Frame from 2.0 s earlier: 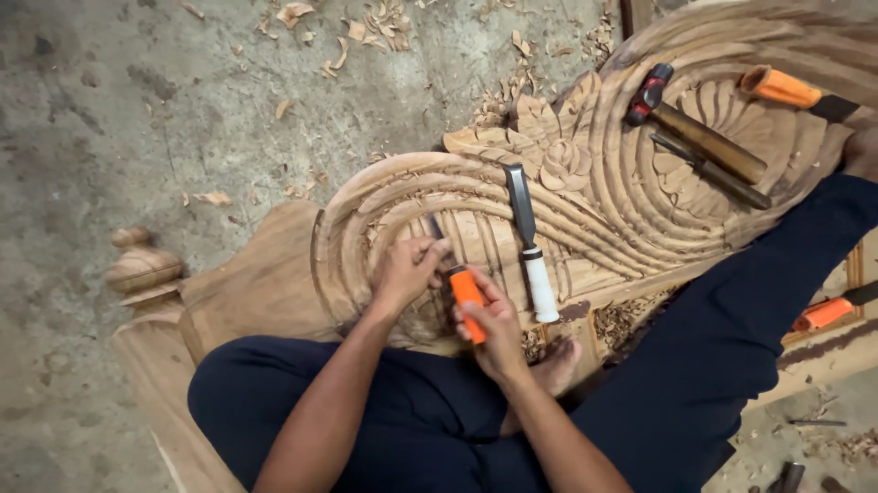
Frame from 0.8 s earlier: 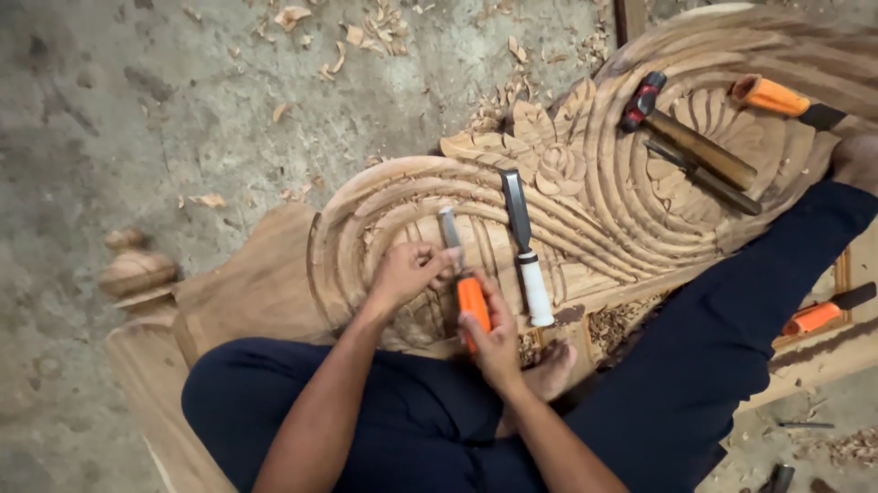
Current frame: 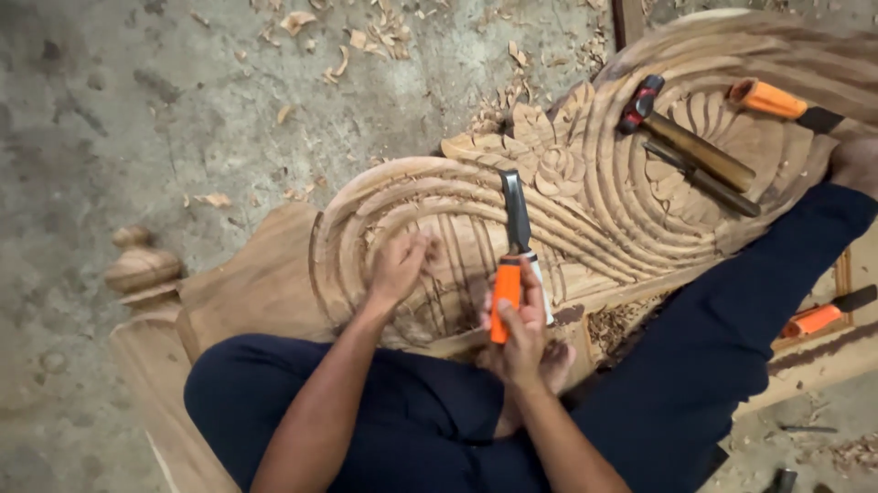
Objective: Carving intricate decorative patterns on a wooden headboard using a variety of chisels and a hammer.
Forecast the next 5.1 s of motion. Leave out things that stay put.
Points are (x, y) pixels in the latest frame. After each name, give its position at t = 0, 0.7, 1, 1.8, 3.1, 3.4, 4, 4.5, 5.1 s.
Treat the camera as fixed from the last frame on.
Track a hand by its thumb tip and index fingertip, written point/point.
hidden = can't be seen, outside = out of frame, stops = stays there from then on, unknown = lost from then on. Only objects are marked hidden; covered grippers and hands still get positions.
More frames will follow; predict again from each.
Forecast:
narrow chisel with orange handle: (509, 270) (499, 280) (488, 282) (493, 276) (502, 282) (512, 281) (559, 278) (672, 293) (616, 283)
left hand: (432, 239)/(440, 249) (417, 282)/(401, 252) (422, 258)/(402, 220) (431, 358)/(436, 331) (407, 350)/(422, 308) (457, 380)/(472, 346) (453, 362)/(466, 322) (467, 276)/(442, 229) (462, 278)/(454, 228)
right hand: (488, 302)/(504, 259) (491, 314)/(510, 270) (481, 314)/(499, 271) (487, 307)/(504, 267) (488, 303)/(494, 281) (496, 302)/(502, 282) (538, 294)/(550, 272) (641, 305)/(656, 291) (595, 301)/(606, 282)

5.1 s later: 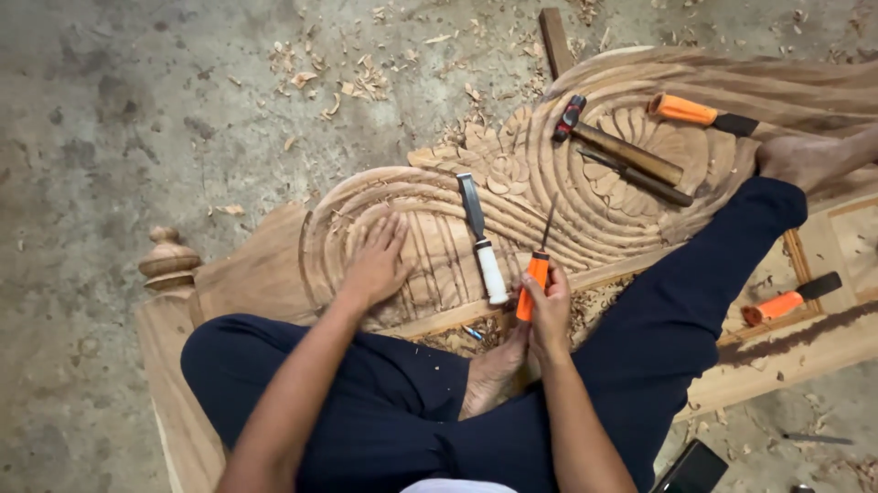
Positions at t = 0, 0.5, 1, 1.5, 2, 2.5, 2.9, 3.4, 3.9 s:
wide chisel with white handle: (481, 240) (481, 240) (481, 240) (481, 240) (481, 240) (481, 240) (481, 240) (494, 246) (470, 284)
left hand: (416, 267)/(407, 226) (423, 351)/(432, 333) (391, 294)/(390, 284) (406, 346)/(418, 329) (397, 352)/(405, 356) (398, 330)/(401, 327) (308, 344)/(307, 331) (205, 368)/(167, 353) (207, 367)/(170, 352)
right hand: (526, 273)/(535, 259) (531, 267)/(548, 248) (513, 265)/(535, 238) (497, 276)/(511, 246) (421, 316)/(419, 281) (473, 345)/(477, 334) (485, 326)/(482, 311) (494, 273)/(511, 235) (452, 305)/(470, 270)

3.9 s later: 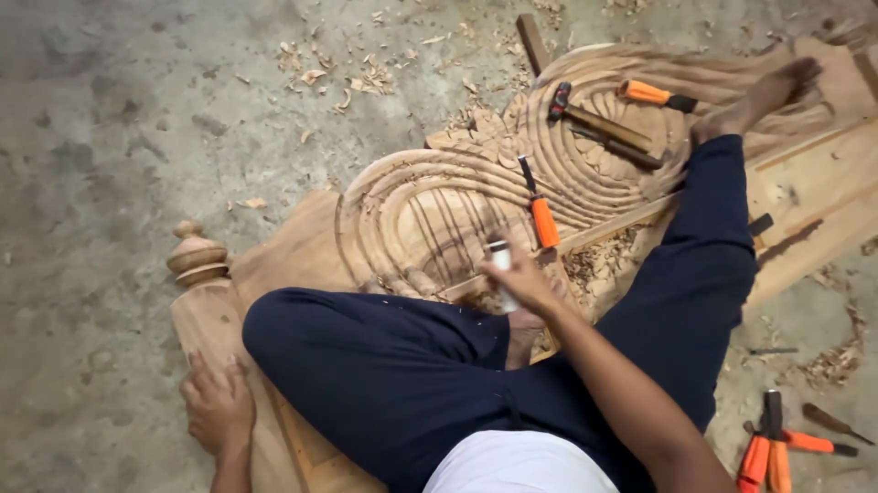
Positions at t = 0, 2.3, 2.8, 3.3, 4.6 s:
narrow chisel with orange handle: (536, 201) (555, 186) (432, 52) (427, 66) (441, 135)
wide chisel with white handle: (497, 242) (555, 162) (430, 40) (440, 42) (480, 112)
right hand: (480, 266)/(489, 236) (543, 198)/(546, 174) (448, 67)/(441, 61) (451, 82)/(446, 66) (465, 138)/(458, 131)

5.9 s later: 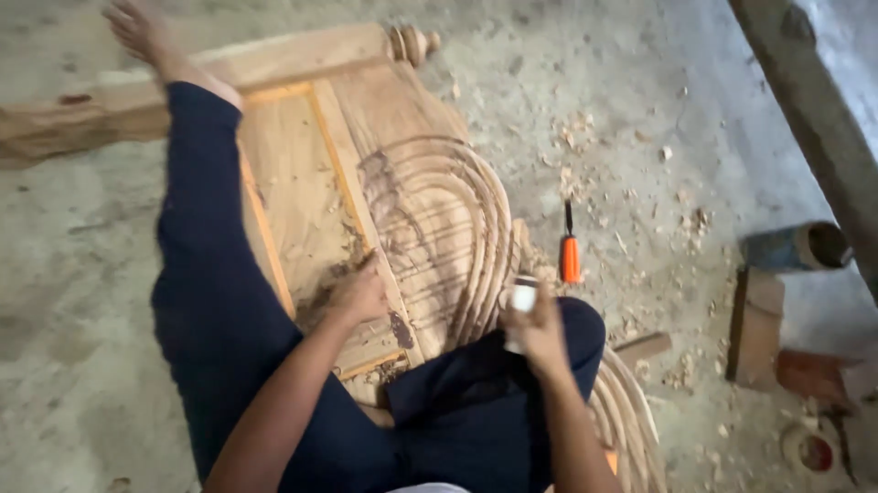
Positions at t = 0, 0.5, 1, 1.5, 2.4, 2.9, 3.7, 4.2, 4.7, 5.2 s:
wide chisel with white handle: (525, 283) (399, 267) (379, 264) (424, 258) (458, 139) (459, 145) (463, 155) (471, 197) (461, 157) (468, 147)
red and black ball-peen hammer with wooden handle: hidden hidden hidden (677, 336) (573, 164) (538, 170) (562, 163) (562, 166) stops
left hand: (378, 309)/(373, 279) (407, 284)/(426, 257) (396, 262)/(392, 247) (446, 260)/(444, 236) (477, 140)/(471, 127) (481, 148)/(472, 131) (481, 155)/(474, 136) (495, 187)/(482, 175) (490, 162)/(477, 143) (493, 151)/(479, 136)
right hand: (513, 310)/(531, 277) (539, 310)/(539, 287) (571, 390)/(576, 374) (671, 299)/(676, 292) (592, 156)/(570, 152) (569, 149)/(551, 156) (565, 144)/(550, 152) (576, 151)/(557, 158) stops

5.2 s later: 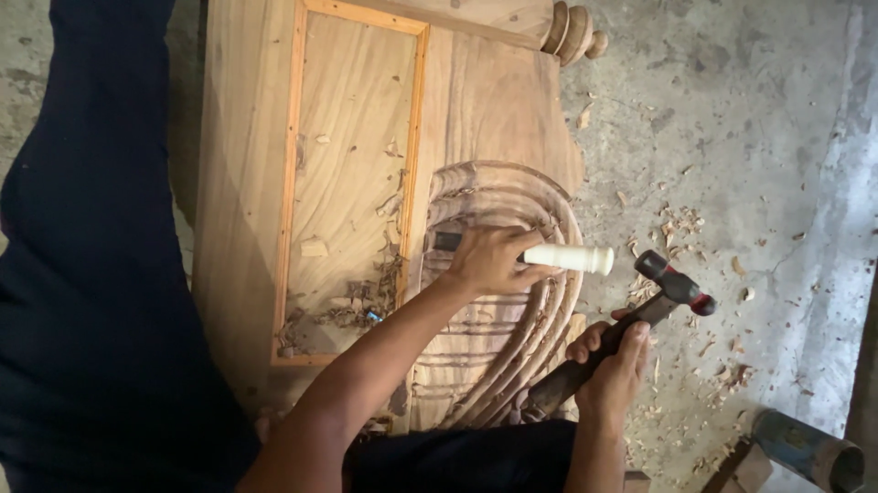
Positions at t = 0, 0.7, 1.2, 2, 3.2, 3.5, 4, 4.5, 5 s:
wide chisel with white handle: (521, 253) (513, 255) (509, 251) (506, 246) (513, 262) (511, 274) (505, 267) (512, 283) (507, 254)
red and black ball-peen hammer with wooden handle: (620, 333) (616, 331) (634, 328) (603, 323) (636, 337) (596, 339) (597, 343) (617, 347) (622, 348)
left hand: (549, 270)/(538, 244) (546, 269)/(532, 243) (540, 267)/(526, 241) (539, 267)/(530, 236) (545, 285)/(535, 255) (538, 288)/(532, 261) (532, 292)/(524, 267) (539, 305)/(532, 275) (537, 271)/(529, 247)
right hand: (647, 327)/(619, 318) (641, 324)/(612, 316) (636, 313)/(614, 306) (644, 318)/(619, 313) (656, 331)/(629, 322) (622, 330)/(602, 327) (611, 333)/(592, 331) (638, 337)/(613, 329) (644, 339)/(619, 331)

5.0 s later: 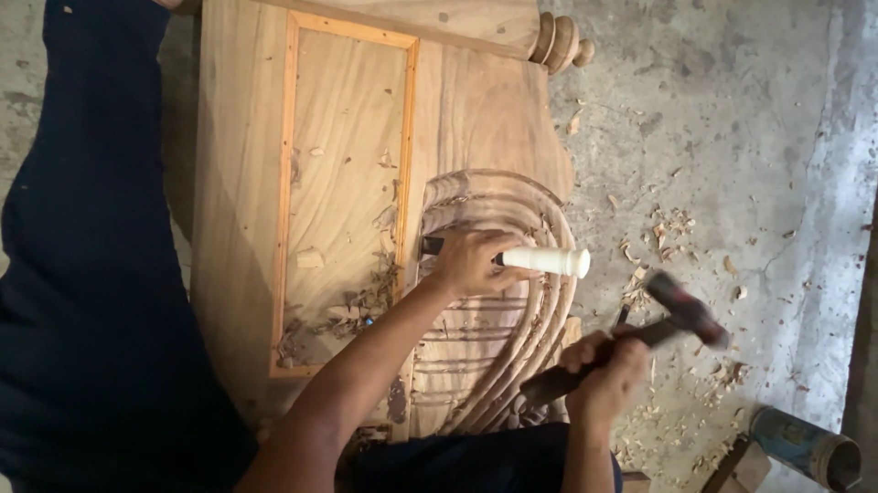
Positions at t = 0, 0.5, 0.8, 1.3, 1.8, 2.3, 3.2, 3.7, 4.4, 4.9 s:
wide chisel with white handle: (502, 256) (503, 306) (510, 262) (502, 218) (508, 212) (507, 228) (503, 227) (498, 258) (505, 233) (496, 217)
red and black ball-peen hammer with wooden handle: (617, 349) (612, 341) (611, 341) (613, 338) (609, 338) (632, 329) (618, 307) (607, 331) (615, 331) (594, 291)
left hand: (531, 273)/(523, 249) (529, 308)/(515, 291) (535, 281)/(529, 256) (539, 239)/(530, 212) (542, 237)/(533, 213) (537, 244)/(524, 218) (535, 244)/(526, 215) (530, 277)/(517, 248) (537, 254)/(529, 226) (529, 245)/(517, 225)
right hand: (639, 340)/(614, 333) (619, 328)/(599, 321) (637, 330)/(613, 321) (638, 328)/(611, 319) (634, 328)/(606, 319) (666, 319)/(637, 311) (636, 282)/(611, 293) (624, 312)/(600, 310) (644, 321)/(614, 315) (605, 278)/(586, 283)

